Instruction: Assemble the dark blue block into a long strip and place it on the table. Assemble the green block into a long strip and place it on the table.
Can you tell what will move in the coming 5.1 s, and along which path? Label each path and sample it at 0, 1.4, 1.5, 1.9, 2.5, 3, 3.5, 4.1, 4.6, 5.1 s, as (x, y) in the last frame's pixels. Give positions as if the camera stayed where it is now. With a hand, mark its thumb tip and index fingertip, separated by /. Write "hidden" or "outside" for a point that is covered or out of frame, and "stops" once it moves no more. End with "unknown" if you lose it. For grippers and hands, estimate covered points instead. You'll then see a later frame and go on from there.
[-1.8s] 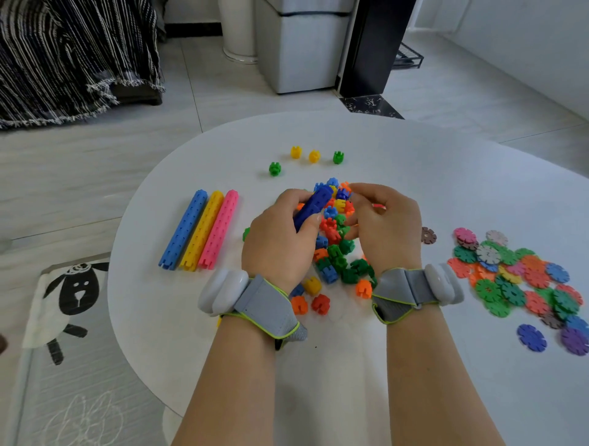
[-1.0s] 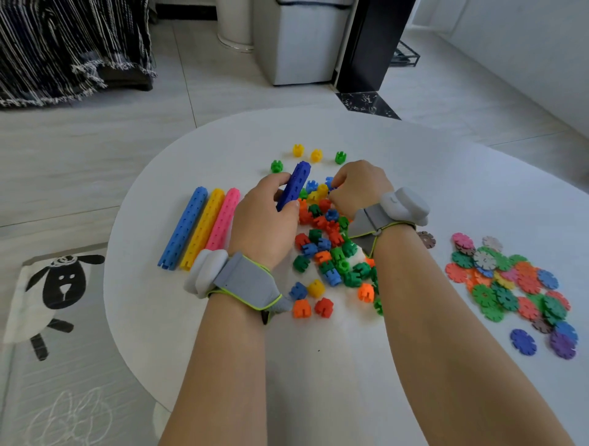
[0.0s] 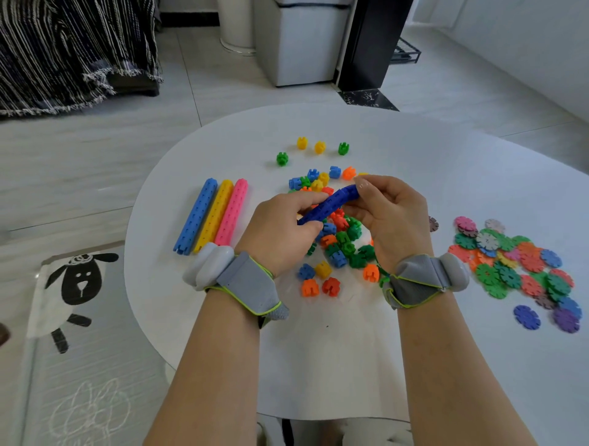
dark blue block strip: (326, 207) (235, 201) (230, 202) (252, 192) (253, 207) (251, 219) (265, 220) stops
pile of small colorful blocks: (336, 232) (346, 210) (343, 211) (350, 209) (351, 208) (347, 237) (327, 218) (353, 222) (365, 220) (379, 218)
left hand: (317, 219)/(332, 189) (239, 213)/(233, 193) (235, 213)/(228, 193) (257, 212)/(246, 187) (240, 209)/(244, 193) (241, 224)/(251, 212) (283, 227)/(290, 208) (324, 238)/(325, 216) (335, 237)/(340, 218) (341, 227)/(344, 209)
right hand: (358, 183)/(353, 183) (262, 227)/(263, 210) (250, 227)/(253, 204) (280, 220)/(275, 217) (278, 223)/(273, 219) (240, 280)/(252, 263) (317, 221)/(323, 208) (369, 237)/(353, 218) (370, 241)/(360, 221) (370, 233)/(366, 217)

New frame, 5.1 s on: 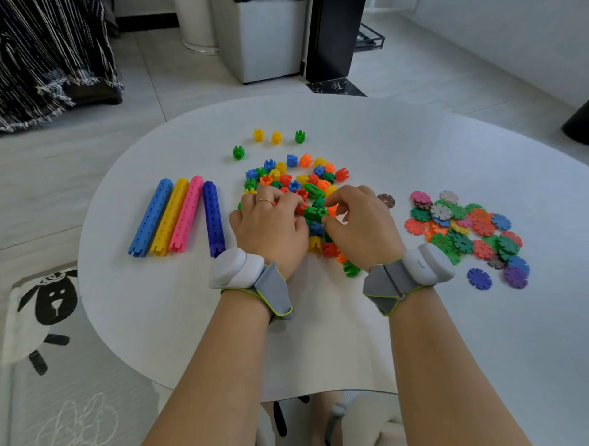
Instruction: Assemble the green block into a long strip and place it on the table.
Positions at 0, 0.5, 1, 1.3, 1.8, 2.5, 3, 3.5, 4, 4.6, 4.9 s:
green block strip: hidden (316, 207) (317, 191) (310, 193) (309, 190) (271, 192) (266, 188) (270, 188) (266, 188) stops
pile of small colorful blocks: (308, 195) (295, 177) stops
left hand: (298, 212)/(300, 195) (310, 214)/(309, 198) (313, 193)/(308, 187) (304, 196)/(299, 189) (297, 183)/(304, 202) (275, 188)/(279, 190) (270, 183)/(277, 184) (278, 179)/(274, 175) (270, 180)/(268, 175) (267, 194)/(262, 183) (268, 192)/(264, 181)
right hand: (327, 215)/(322, 201) (322, 210)/(318, 199) (324, 197)/(317, 181) (318, 200)/(310, 184) (314, 197)/(310, 185) (290, 216)/(295, 206) (291, 210)/(296, 195) (296, 218)/(300, 201) (312, 189)/(306, 185) (317, 184)/(313, 169) (301, 191)/(305, 177)

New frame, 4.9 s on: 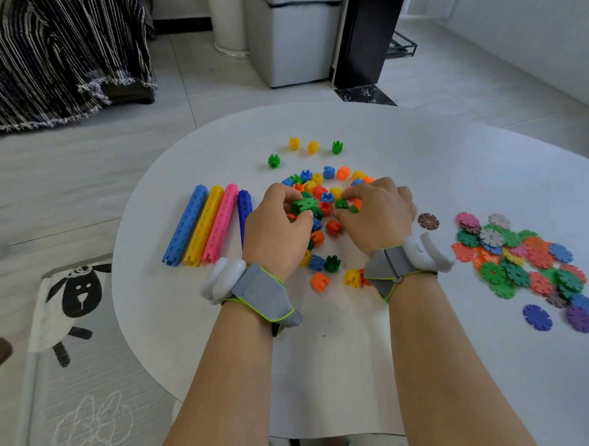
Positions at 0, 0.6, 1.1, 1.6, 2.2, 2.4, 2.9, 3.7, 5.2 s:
green block strip: (306, 205) (316, 206) (319, 212) (325, 209) (323, 209) (318, 211) (321, 208) (316, 209) (327, 208)
small green block: (341, 204) (327, 198) (328, 205) (333, 204) hidden hidden hidden hidden hidden
small green block: hidden hidden hidden hidden (352, 213) (352, 213) (352, 210) (338, 208) (345, 201)
left hand: (307, 207)/(304, 195) (316, 214)/(311, 206) (320, 219)/(316, 209) (323, 216)/(320, 207) (324, 216)/(324, 193) (314, 215)/(316, 190) (318, 213)/(321, 191) (314, 214)/(315, 192) (321, 214)/(321, 194)
right hand: (339, 205)/(342, 191) (332, 195)/(336, 189) (329, 197)/(328, 192) (335, 192)/(332, 193) (365, 167)/(341, 188) (384, 180)/(369, 194) (352, 210)/(353, 203) (331, 210)/(340, 195) (350, 196)/(338, 194)

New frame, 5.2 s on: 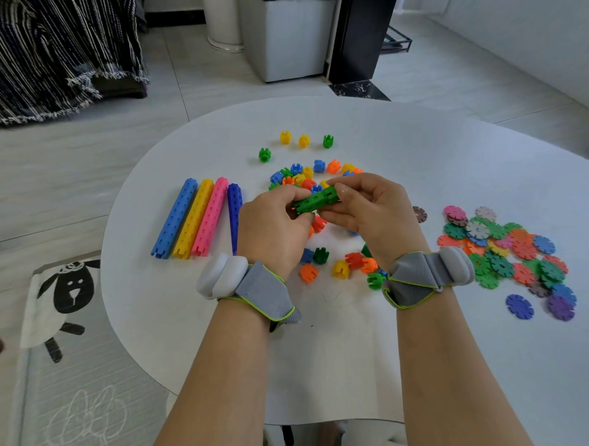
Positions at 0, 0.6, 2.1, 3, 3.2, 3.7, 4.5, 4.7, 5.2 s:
green block strip: (316, 200) (315, 214) (353, 268) (343, 253) (326, 239) (261, 205) (232, 205) (247, 206) (265, 201)
small green block: hidden hidden hidden hidden hidden hidden (272, 184) (269, 190) (286, 182)
left hand: (310, 207)/(310, 187) (315, 218)/(317, 204) (348, 274)/(354, 253) (348, 258)/(351, 235) (331, 246)/(332, 221) (263, 210)/(262, 192) (233, 209)/(236, 193) (245, 210)/(245, 194) (263, 208)/(266, 190)
right hand: (338, 188)/(327, 187) (333, 198)/(324, 197) (374, 279)/(364, 248) (380, 247)/(372, 235) (361, 234)/(351, 222) (314, 197)/(300, 189) (270, 183)/(274, 178) (276, 182)/(271, 173) (294, 178)/(284, 173)

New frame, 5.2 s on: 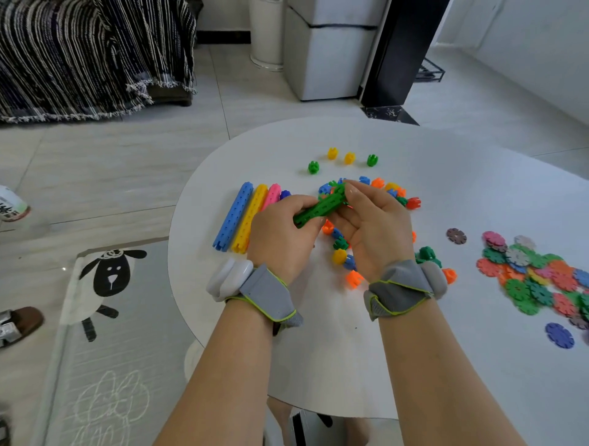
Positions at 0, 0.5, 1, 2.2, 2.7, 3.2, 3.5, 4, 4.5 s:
green block strip: (319, 208) (323, 209) (313, 202) (316, 199) (320, 203) (295, 183) (290, 179) (316, 190) (346, 205)
small green block: (314, 167) (314, 167) (314, 167) (314, 167) (314, 167) (325, 169) (332, 170) (347, 172) (372, 191)
left hand: (318, 214)/(321, 199) (321, 215)/(322, 198) (311, 208)/(312, 198) (315, 202)/(312, 189) (319, 208)/(317, 197) (291, 188)/(291, 182) (287, 184)/(285, 176) (315, 196)/(313, 185) (340, 211)/(341, 196)
right hand: (348, 190)/(340, 185) (352, 191)/(348, 188) (351, 178)/(335, 191) (350, 177)/(339, 176) (341, 181)/(334, 186) (320, 150)/(316, 148) (317, 176)/(312, 172) (350, 164)/(347, 165) (376, 185)/(368, 183)

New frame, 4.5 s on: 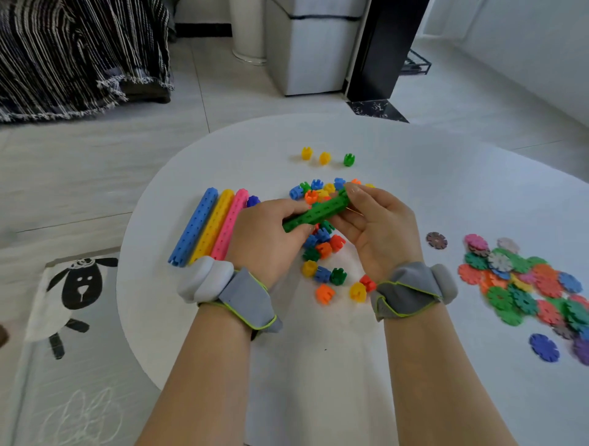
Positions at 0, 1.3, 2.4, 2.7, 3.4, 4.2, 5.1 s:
green block strip: (317, 212) (276, 198) (303, 206) (305, 207) (303, 184) (312, 185) (329, 199)
small green block: (349, 160) (349, 160) (349, 160) (349, 160) (350, 158) hidden (358, 180)
left hand: (310, 219)/(312, 202) (267, 203)/(264, 190) (292, 214)/(290, 201) (297, 215)/(297, 203) (292, 194)/(289, 188) (301, 194)/(297, 186) (315, 208)/(310, 191)
right hand: (348, 190)/(340, 188) (306, 190)/(302, 182) (336, 189)/(328, 181) (339, 191)/(330, 181) (350, 153)/(351, 144) (351, 173)/(356, 171) (363, 171)/(357, 179)

